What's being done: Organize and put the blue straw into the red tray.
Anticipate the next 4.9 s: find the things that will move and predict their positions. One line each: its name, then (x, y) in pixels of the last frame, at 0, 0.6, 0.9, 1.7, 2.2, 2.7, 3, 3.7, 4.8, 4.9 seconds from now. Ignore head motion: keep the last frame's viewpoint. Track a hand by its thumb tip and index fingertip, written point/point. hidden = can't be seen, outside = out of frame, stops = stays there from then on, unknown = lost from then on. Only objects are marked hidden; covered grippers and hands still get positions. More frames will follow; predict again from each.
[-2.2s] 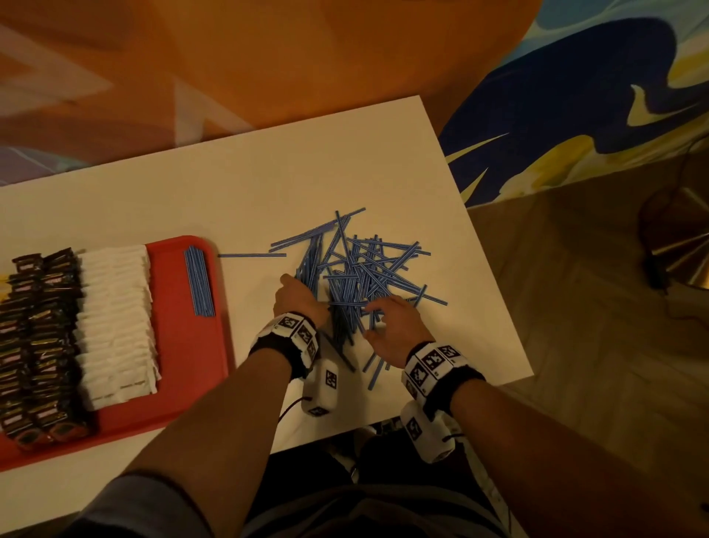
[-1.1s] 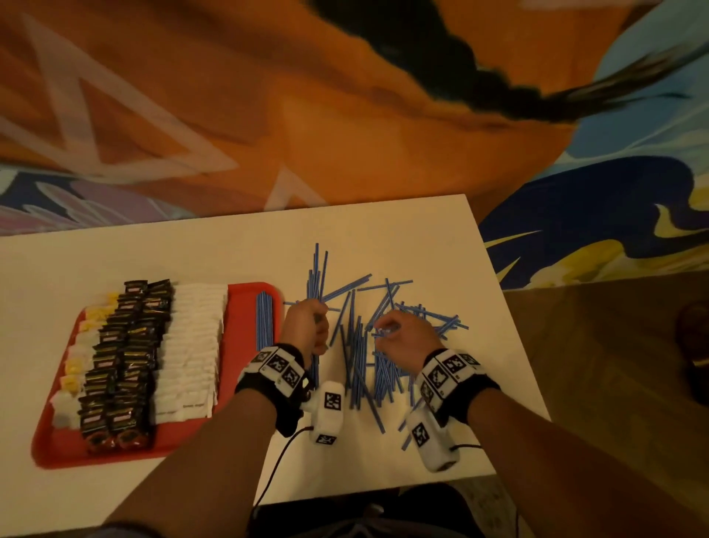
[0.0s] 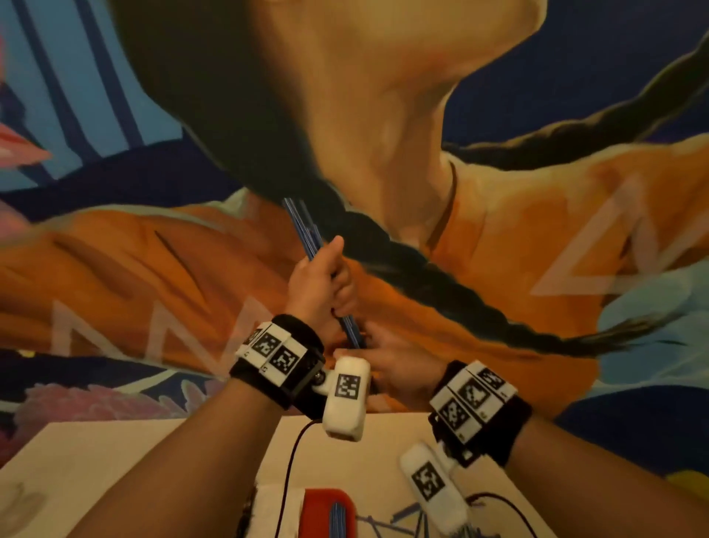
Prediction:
bundle of blue straws: (323, 275) (302, 248) (278, 246) (317, 264) (317, 246) (325, 225) (340, 222) (339, 216) (344, 215) (345, 217)
left hand: (340, 240)/(333, 273) (313, 206)/(306, 246) (284, 195)/(280, 235) (332, 213)/(335, 240) (332, 202)/(335, 229) (336, 173)/(330, 202) (359, 188)/(357, 232) (356, 224)/(332, 235) (345, 218)/(348, 206) (344, 215)/(346, 206)
right hand: (331, 355)/(329, 337) (327, 310)/(342, 331) (335, 311)/(330, 336) (328, 267)/(316, 244) (327, 272)/(323, 230) (349, 247)/(312, 276) (379, 232)/(335, 255) (339, 201)/(342, 218) (340, 221)/(362, 224) (340, 232)/(354, 230)

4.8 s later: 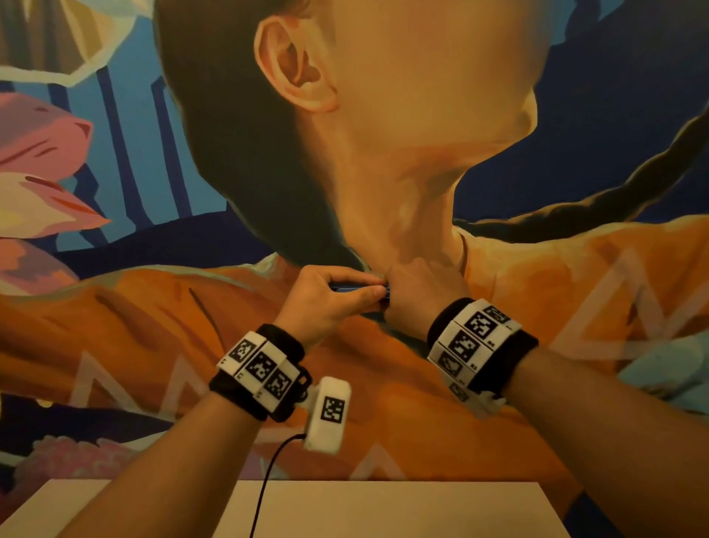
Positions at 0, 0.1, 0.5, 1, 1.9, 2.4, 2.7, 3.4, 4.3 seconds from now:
bundle of blue straws: (377, 291) (378, 292) (383, 295) (374, 302) (373, 306) (375, 312) (368, 339) outside outside
left hand: (379, 295)/(382, 284) (379, 292)/(380, 284) (382, 292)/(386, 285) (362, 263)/(353, 284) (346, 272)/(334, 287) (346, 280)/(338, 296) (351, 310)/(358, 331) outside outside
right hand: (372, 294)/(392, 298) (372, 304)/(384, 302) (414, 222)/(384, 248) (379, 303)/(377, 310) (386, 309)/(379, 318) (385, 315)/(383, 314) (390, 349)/(389, 345) outside outside

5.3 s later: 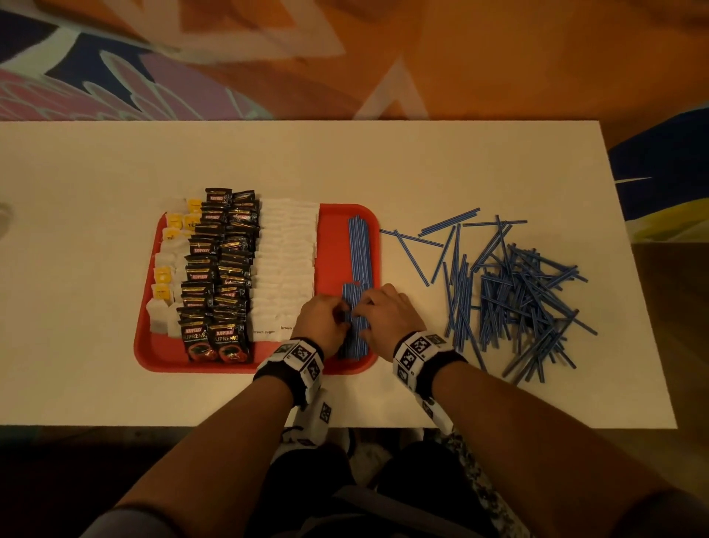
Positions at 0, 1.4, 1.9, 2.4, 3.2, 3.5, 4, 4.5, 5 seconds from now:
bundle of blue straws: (354, 322) (362, 308) stops
bundle of blue straws: hidden hidden hidden (472, 256) (479, 232) (521, 193) outside hidden hidden
loose pile of blue straws: (515, 297) (612, 264) (648, 256) (614, 279) stops
left hand: (344, 323)/(348, 313) (500, 286)/(471, 253) (518, 285)/(481, 255) (473, 265)/(473, 274) (489, 227)/(487, 240) (545, 163)/(529, 184) outside unknown
right hand: (359, 330)/(351, 308) (534, 314)/(526, 289) (523, 298)/(520, 283) (532, 303)/(526, 286) (534, 194)/(526, 196) (559, 35)/(530, 58) outside outside unknown

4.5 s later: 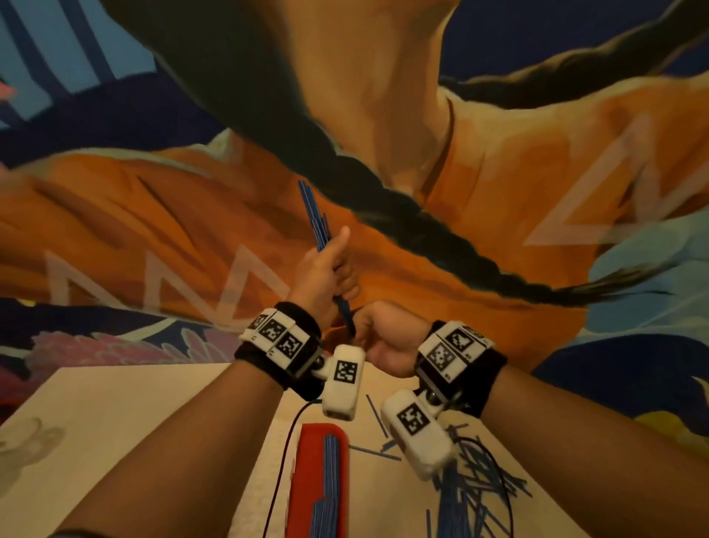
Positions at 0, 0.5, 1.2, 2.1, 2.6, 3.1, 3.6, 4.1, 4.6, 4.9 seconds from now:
bundle of blue straws: (328, 257) (325, 256) (317, 244) (330, 222) (324, 222) (326, 210) (330, 203) (319, 232) (308, 340) (322, 412)
left hand: (347, 230)/(338, 264) (345, 264)/(327, 285) (320, 244)/(316, 226) (326, 219)/(325, 216) (310, 187)/(306, 216) (288, 199)/(280, 196) (288, 195)/(301, 187) (283, 208)/(297, 204) (305, 309)/(303, 319) (327, 407)/(333, 408)
right hand: (356, 340)/(336, 320) (357, 204)/(360, 189) (323, 240)/(329, 248) (359, 147)/(335, 179) (337, 229)/(348, 236) (325, 221)/(331, 221) (320, 202)/(324, 179) (314, 237)/(320, 251) (316, 357)/(333, 372) (331, 435)/(345, 452)

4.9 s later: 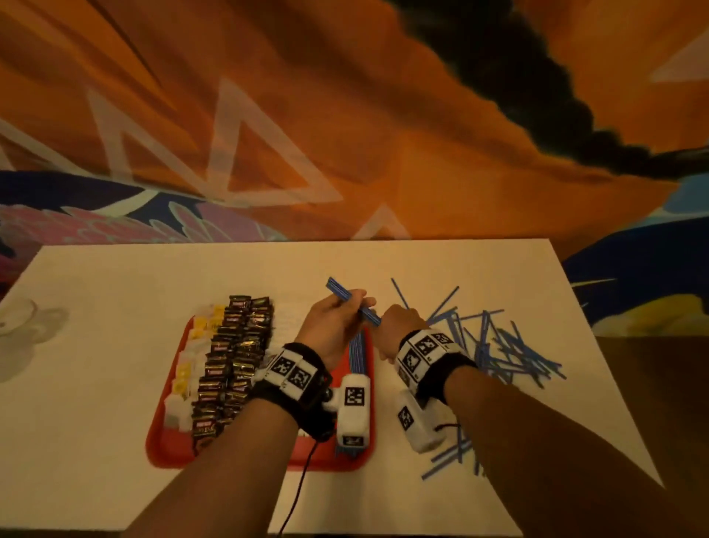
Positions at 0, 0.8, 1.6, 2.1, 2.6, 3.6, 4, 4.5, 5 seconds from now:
bundle of blue straws: (354, 302) (345, 347) stops
bundle of blue straws: hidden hidden hidden hidden hidden (478, 398) (483, 400) (470, 382) (445, 364)
left hand: (359, 296)/(367, 297) (353, 334)/(339, 333) (343, 342)/(341, 345) (343, 342)/(347, 323) (351, 358)/(350, 327) (435, 395)/(416, 382) (495, 408)/(467, 381) (478, 390)/(455, 370) (446, 366)/(456, 363)
right hand: (363, 325)/(380, 343) (381, 364)/(378, 366) (357, 364)/(348, 338) (357, 370)/(353, 336) (358, 368)/(355, 335) (471, 383)/(481, 364) (495, 416)/(492, 401) (524, 413)/(512, 399) (511, 395)/(499, 382)

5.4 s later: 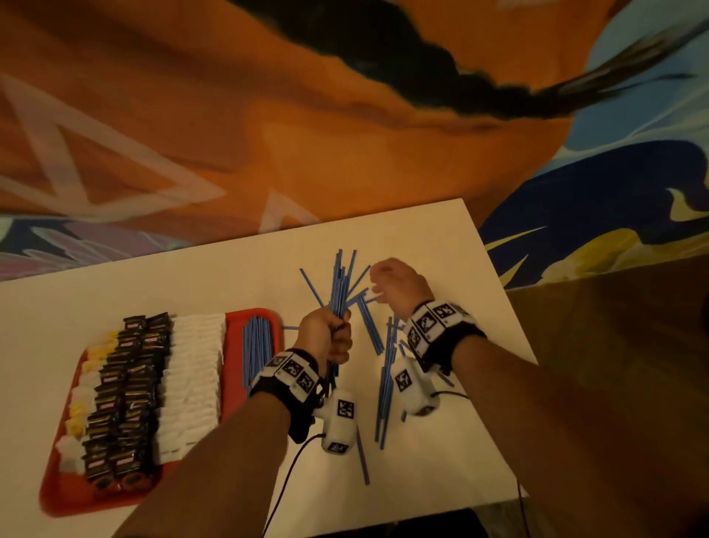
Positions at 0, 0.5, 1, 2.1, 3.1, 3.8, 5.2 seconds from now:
bundle of blue straws: (336, 319) (284, 259) outside outside outside outside outside
single blue straw: hidden hidden (173, 234) (37, 8) hidden hidden hidden
left hand: (339, 329)/(344, 323) (316, 234)/(294, 253) outside outside outside outside unknown
right hand: (368, 271)/(366, 275) (271, 143)/(242, 150) (144, 212)/(144, 169) (19, 22)/(87, 143) (62, 203)/(98, 153) (49, 73)/(83, 65) outside

